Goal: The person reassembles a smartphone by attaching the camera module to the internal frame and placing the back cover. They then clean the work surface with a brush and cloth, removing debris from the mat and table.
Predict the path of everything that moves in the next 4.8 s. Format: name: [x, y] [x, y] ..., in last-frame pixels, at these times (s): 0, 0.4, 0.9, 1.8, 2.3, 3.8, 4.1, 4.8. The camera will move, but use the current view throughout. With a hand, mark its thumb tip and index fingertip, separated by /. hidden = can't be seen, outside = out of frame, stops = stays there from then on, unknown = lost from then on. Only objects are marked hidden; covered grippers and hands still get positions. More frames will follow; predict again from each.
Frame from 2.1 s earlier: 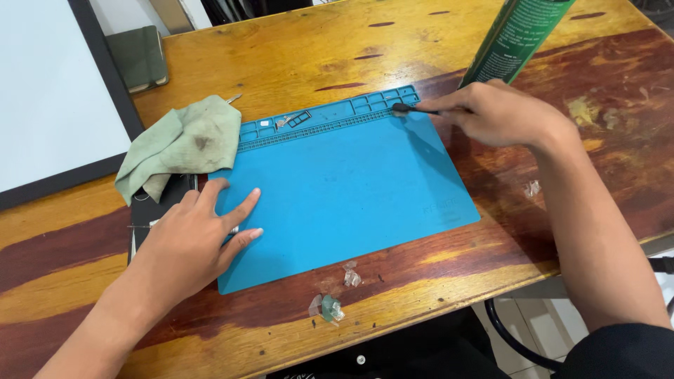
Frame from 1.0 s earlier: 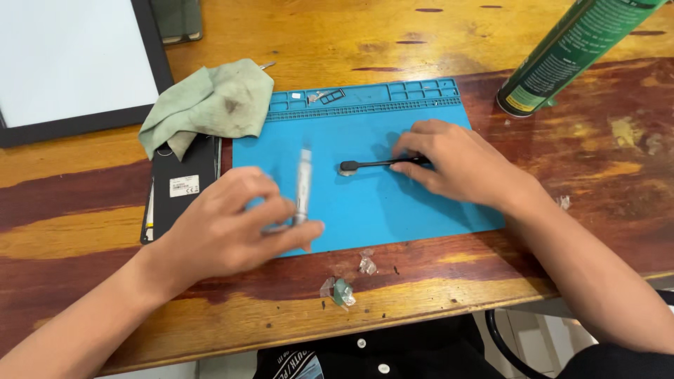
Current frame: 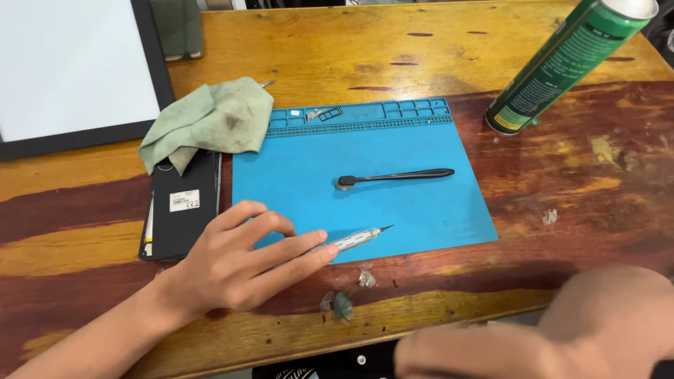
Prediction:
black toothbrush-style brush: [396, 176] [396, 176] [396, 176] [409, 137] [442, 118] [474, 174] [482, 176] [490, 128]
silver precision screwdriver: [351, 241] [344, 237] [332, 210] [316, 203] [315, 202] [311, 195] stops
left hand: [310, 260]/[331, 245] [304, 255]/[323, 240] [318, 236]/[318, 214] [293, 220]/[294, 205] [294, 221]/[283, 208] [287, 212]/[285, 192] stops
right hand: outside/[419, 372] outside/[350, 312] [331, 255]/[322, 187] [428, 132]/[425, 126] [464, 116]/[461, 108] [454, 105]/[465, 96] [461, 108]/[476, 95] [461, 95]/[482, 78]

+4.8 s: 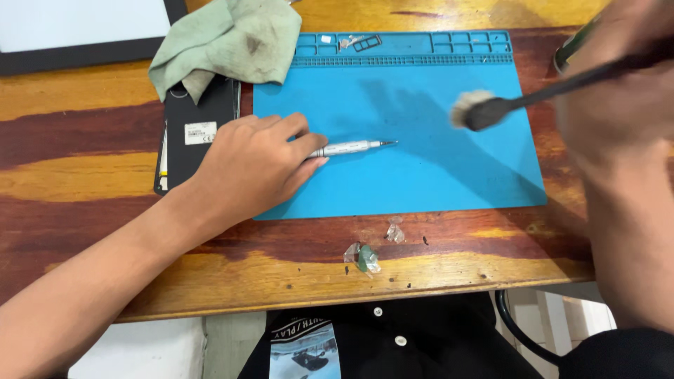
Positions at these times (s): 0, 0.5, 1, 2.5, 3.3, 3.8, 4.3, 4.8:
black toothbrush-style brush: [579, 82] [474, 66] [445, 80] [423, 102] [442, 81] [371, 120] [444, 134] [487, 64]
silver precision screwdriver: [348, 147] [346, 151] [342, 151] [345, 154] [304, 90] [297, 91] [301, 106] [329, 118]
left hand: [320, 167]/[316, 147] [317, 167]/[313, 149] [312, 165]/[307, 148] [321, 170]/[319, 141] [283, 116]/[272, 104] [278, 116]/[265, 113] [282, 128]/[267, 123] [301, 133]/[310, 124]
right hand: [546, 37]/[579, 15] [459, 79]/[476, 17] [437, 88]/[439, 35] [418, 111]/[449, 107] [429, 84]/[449, 77] [365, 123]/[377, 119] [443, 121]/[452, 110] [482, 73]/[501, 73]

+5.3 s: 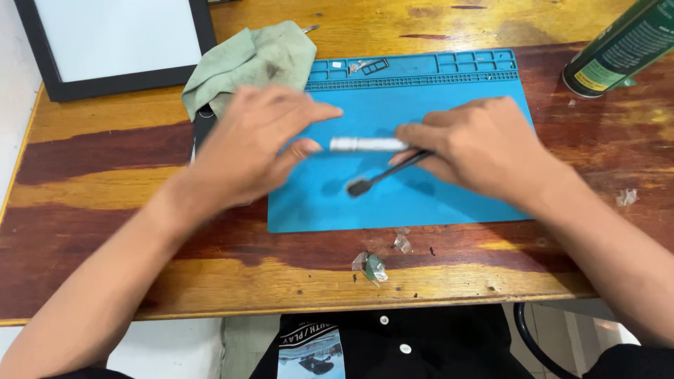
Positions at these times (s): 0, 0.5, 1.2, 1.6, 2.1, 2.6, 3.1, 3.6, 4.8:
black toothbrush-style brush: [405, 163] [459, 114] [370, 76] [448, 66] [475, 66] [447, 75] [356, 143] [473, 118] [520, 154]
silver precision screwdriver: [377, 144] [434, 116] [448, 96] [456, 84] [456, 84] [443, 96] [328, 145] [283, 105] [328, 145]
left hand: [315, 149]/[330, 117] [284, 114]/[263, 81] [307, 159]/[302, 109] [310, 159]/[304, 110] [306, 158]/[301, 112] [310, 157]/[300, 113] [342, 157]/[351, 130] [282, 89]/[288, 100] [313, 179]/[338, 156]
right hand: [411, 166]/[404, 135] [464, 131]/[459, 105] [393, 79]/[353, 71] [476, 64]/[435, 58] [505, 63]/[482, 54] [446, 105]/[447, 82] [353, 173]/[355, 158] [467, 122]/[488, 113] [518, 158]/[548, 148]

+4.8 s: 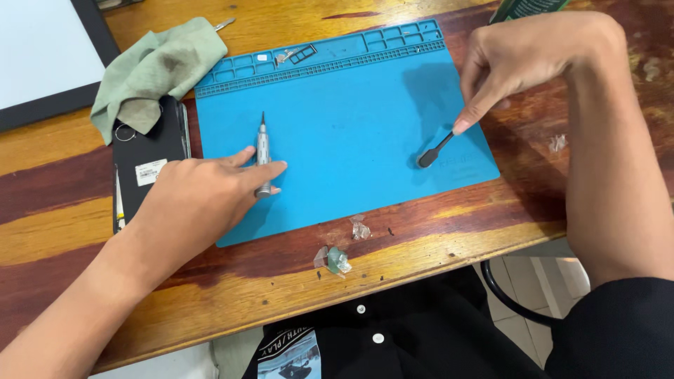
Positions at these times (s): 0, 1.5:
black toothbrush-style brush: [451, 136] [398, 145]
right hand: [449, 140]/[475, 126] [403, 152]/[427, 149]

